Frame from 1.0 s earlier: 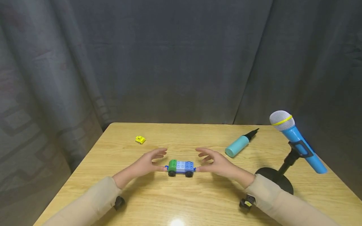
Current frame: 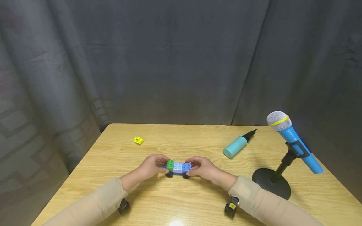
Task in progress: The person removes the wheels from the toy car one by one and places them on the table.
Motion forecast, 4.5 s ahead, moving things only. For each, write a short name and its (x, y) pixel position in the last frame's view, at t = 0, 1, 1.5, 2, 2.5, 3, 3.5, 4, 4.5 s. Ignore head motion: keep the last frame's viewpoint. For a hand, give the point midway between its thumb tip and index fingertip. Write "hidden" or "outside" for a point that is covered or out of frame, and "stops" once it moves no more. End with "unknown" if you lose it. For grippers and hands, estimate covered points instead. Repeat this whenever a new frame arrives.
blue and green toy block car: (178, 168) (176, 157) (176, 156) (175, 153) stops
black toy wheel: (186, 176) (186, 162) (185, 159) (184, 152) (182, 147) (183, 148) (182, 149) (183, 150) (182, 146)
black toy wheel: (169, 175) (168, 168) (170, 170) (171, 167) stops
left hand: (170, 168) (178, 159) (181, 159) (181, 155) (178, 152) stops
right hand: (188, 169) (187, 154) (185, 151) (188, 143) (185, 154) (184, 154) (184, 155) (184, 156) (184, 152)

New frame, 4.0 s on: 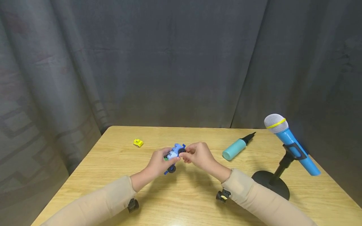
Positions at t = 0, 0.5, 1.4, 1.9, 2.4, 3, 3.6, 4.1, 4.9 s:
black toy wheel: (182, 151) (180, 147) (194, 133) (185, 132) (176, 139) stops
black toy wheel: (171, 169) (171, 168) (170, 170) (172, 171) (171, 172) (170, 172) (170, 172) (170, 169) (171, 160)
right hand: (183, 158) (183, 154) (198, 134) (189, 133) (180, 138) (179, 139) (181, 139) (184, 138) (183, 152)

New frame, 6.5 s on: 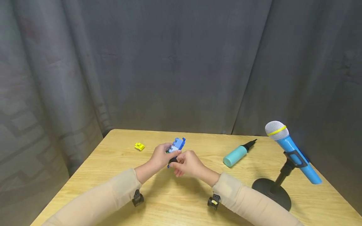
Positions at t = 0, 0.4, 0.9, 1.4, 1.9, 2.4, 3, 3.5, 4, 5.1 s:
blue and green toy block car: (176, 147) (176, 149) (169, 152) (169, 154) (168, 156) (169, 157) (169, 157) (170, 157) (172, 158) (175, 157)
black toy wheel: (173, 161) (173, 162) (179, 144) (188, 131) (187, 134) (186, 141) (187, 144) stops
left hand: (179, 149) (179, 151) (173, 152) (172, 155) (171, 156) (171, 158) (172, 158) (173, 158) (176, 158) (179, 160)
right hand: (174, 170) (174, 171) (181, 149) (191, 133) (191, 134) (190, 141) (190, 144) (191, 142) (189, 139) (181, 150)

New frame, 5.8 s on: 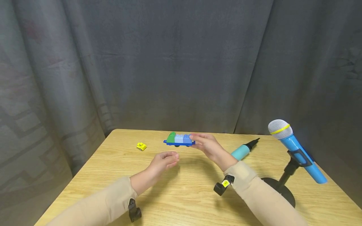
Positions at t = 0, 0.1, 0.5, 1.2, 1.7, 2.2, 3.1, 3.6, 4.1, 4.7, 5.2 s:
blue and green toy block car: (179, 139) (178, 141) (176, 145) (175, 152) (181, 157) (182, 162) (181, 153) (178, 152) (178, 151) (179, 150) (178, 146)
black toy wheel: hidden hidden hidden (175, 142) (190, 149) (193, 156) (190, 155) (187, 151) (187, 149) (188, 146) (188, 143)
black toy wheel: hidden hidden hidden (183, 156) (186, 167) (182, 173) (174, 166) (174, 164) (175, 164) (176, 162) (175, 159)
left hand: (179, 155) (181, 153) (180, 151) (177, 154) (180, 159) (181, 164) (185, 155) (182, 153) (182, 154) (184, 152) (182, 150)
right hand: (192, 138) (191, 139) (186, 147) (187, 151) (191, 142) (191, 150) (191, 148) (190, 152) (187, 157) (189, 155) (190, 149)

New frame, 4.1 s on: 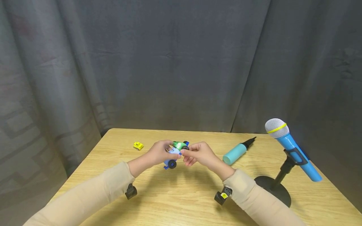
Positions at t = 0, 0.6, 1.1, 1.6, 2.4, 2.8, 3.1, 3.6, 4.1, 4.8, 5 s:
blue and green toy block car: (175, 150) (177, 149) (175, 146) (171, 148) (171, 151) (171, 152) (170, 152) (170, 150) (172, 145) (172, 143) (172, 142)
black toy wheel: (185, 149) (185, 145) (186, 142) (193, 135) (196, 140) (197, 143) stops
black toy wheel: (172, 164) (174, 161) (173, 158) (168, 160) (167, 164) (167, 164) (167, 164) (169, 162) (170, 157) (171, 155) (171, 153)
left hand: (180, 153) (181, 151) (179, 149) (173, 149) (174, 153) (174, 154) (173, 153) (173, 150) (174, 146) (173, 144) (173, 143)
right hand: (184, 156) (187, 154) (187, 149) (196, 138) (202, 140) (203, 143) (204, 143) (205, 141) (198, 140) (186, 149) (183, 152)

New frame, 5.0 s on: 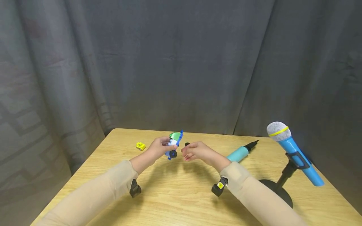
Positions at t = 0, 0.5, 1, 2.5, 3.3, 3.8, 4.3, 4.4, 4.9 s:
blue and green toy block car: (174, 143) (176, 142) (176, 143) (174, 147) (174, 150) stops
black toy wheel: (173, 154) (175, 154) (175, 154) (187, 147) (209, 138) (214, 143) stops
left hand: (175, 144) (177, 145) (178, 144) (175, 149) (175, 150) stops
right hand: (184, 153) (176, 162) (176, 161) (190, 151) (213, 139) (221, 142) (224, 144) (224, 144) (216, 139)

